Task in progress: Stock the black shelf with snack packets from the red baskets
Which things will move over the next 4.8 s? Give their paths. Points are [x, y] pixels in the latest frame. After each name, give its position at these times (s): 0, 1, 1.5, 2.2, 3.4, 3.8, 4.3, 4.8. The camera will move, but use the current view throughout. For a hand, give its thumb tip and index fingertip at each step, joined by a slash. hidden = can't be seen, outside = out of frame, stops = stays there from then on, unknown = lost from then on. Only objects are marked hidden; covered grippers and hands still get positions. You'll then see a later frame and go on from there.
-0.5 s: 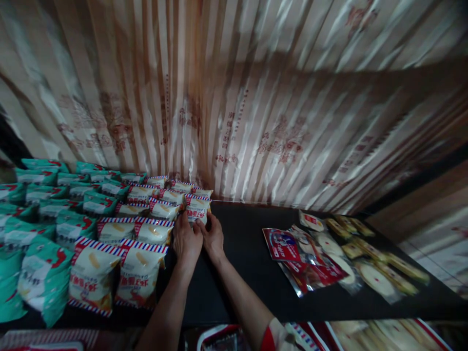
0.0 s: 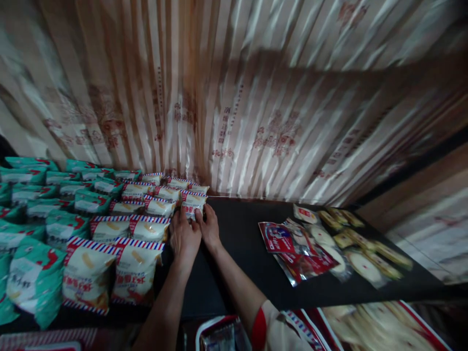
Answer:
white snack packet with striped edges: hidden outside outside outside outside outside outside [215, 275]
left hand: [191, 221]/[185, 208] outside/[264, 346] outside outside outside outside outside [197, 338]/[203, 299]
right hand: [198, 211]/[201, 204] outside outside outside outside outside outside [210, 283]/[211, 277]

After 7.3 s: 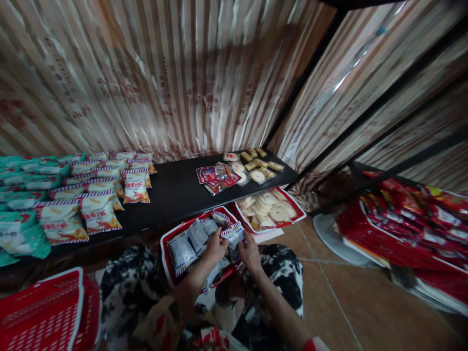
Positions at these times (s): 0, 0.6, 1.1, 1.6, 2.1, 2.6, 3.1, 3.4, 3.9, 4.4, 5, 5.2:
white snack packet with striped edges: [233, 237] [211, 227] [192, 226] [170, 212] [148, 197] [137, 195] [135, 197] stops
white snack packet with striped edges: hidden hidden hidden hidden hidden hidden hidden [193, 232] [198, 237] [197, 235] [187, 246] [191, 241]
left hand: [224, 240]/[223, 230] [205, 224]/[204, 226] [174, 222]/[180, 225] [166, 222]/[171, 221] [140, 211]/[134, 206] [139, 218]/[135, 204] [135, 218]/[131, 204] [140, 221]/[137, 207] [194, 254]/[197, 244] unknown
right hand: [242, 241]/[241, 230] [215, 240]/[221, 221] [197, 240]/[198, 216] [176, 219]/[174, 209] [147, 206]/[148, 202] [138, 204]/[142, 193] [137, 207]/[141, 195] [161, 213]/[160, 207] [209, 238]/[208, 231] [203, 241]/[199, 240] [195, 260]/[191, 263] [207, 233]/[206, 227]

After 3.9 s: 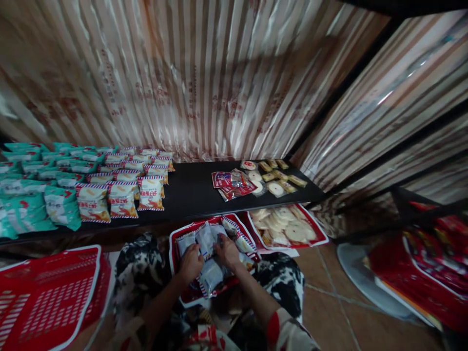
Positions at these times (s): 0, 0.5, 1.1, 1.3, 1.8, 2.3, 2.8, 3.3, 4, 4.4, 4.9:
white snack packet with striped edges: [207, 240] [206, 237] [197, 243] [200, 240] [206, 208] [199, 191] [197, 164] [188, 157] [183, 159] stops
right hand: [217, 244]/[217, 236] [211, 245]/[207, 243] [202, 261]/[197, 263] [217, 237]/[216, 231] [212, 208]/[208, 206] [205, 200]/[198, 183] [197, 167]/[202, 163] [189, 158]/[195, 157] [184, 160]/[188, 157] [188, 163]/[191, 158] [217, 197]/[213, 194]

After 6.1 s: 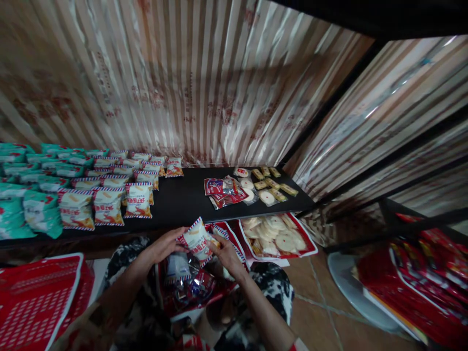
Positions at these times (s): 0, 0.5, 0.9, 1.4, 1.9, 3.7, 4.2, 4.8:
white snack packet with striped edges: [199, 241] [191, 219] [190, 198] [179, 173] [172, 168] [171, 176] stops
white snack packet with striped edges: [211, 245] [211, 245] [211, 245] [211, 245] [211, 245] [207, 245] [201, 251] [208, 237]
left hand: [186, 229]/[194, 232] [192, 220]/[192, 216] [187, 199]/[187, 194] [177, 189]/[177, 181] [172, 187]/[172, 178] [208, 268]/[211, 255] [202, 262]/[208, 256] [203, 240]/[202, 232]
right hand: [208, 242]/[205, 240] [203, 219]/[197, 224] [192, 201]/[192, 201] [181, 178]/[183, 180] [175, 174]/[179, 169] [214, 264]/[210, 247] [211, 259]/[208, 250] [218, 248]/[210, 247]

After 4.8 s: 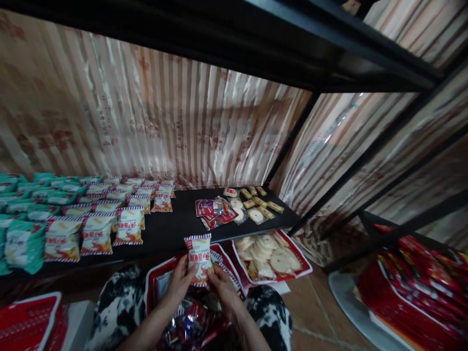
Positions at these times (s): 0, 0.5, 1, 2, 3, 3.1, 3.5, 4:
white snack packet with striped edges: [199, 259] [191, 252] [170, 214] [159, 199] [157, 207] stops
white snack packet with striped edges: [164, 287] [164, 287] [164, 287] [164, 287] [168, 289] [168, 290] [173, 286] [175, 277]
left hand: [194, 261]/[193, 254] [185, 256]/[185, 245] [163, 222]/[162, 214] [159, 222]/[158, 208] [165, 295]/[169, 279] [164, 302]/[167, 283] [173, 302]/[168, 281] [163, 278]/[168, 274]
right hand: [208, 268]/[201, 268] [193, 253]/[190, 251] [169, 215]/[170, 216] [164, 205]/[167, 198] [176, 298]/[174, 285] [175, 302]/[173, 288] [175, 284]/[172, 290] [187, 271]/[186, 262]

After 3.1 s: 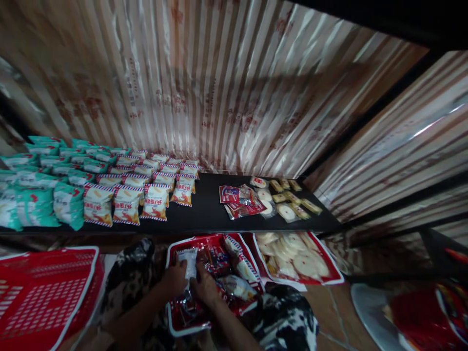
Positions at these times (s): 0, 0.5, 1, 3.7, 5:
white snack packet with striped edges: [187, 265] [194, 267] [198, 262] [204, 247] [181, 197]
left hand: [186, 279]/[188, 261] [194, 282]/[189, 260] [188, 261]/[191, 256] unknown
right hand: [195, 280]/[193, 266] [199, 268]/[194, 272] [212, 260]/[211, 250] [205, 262]/[202, 253] [182, 201]/[184, 199]

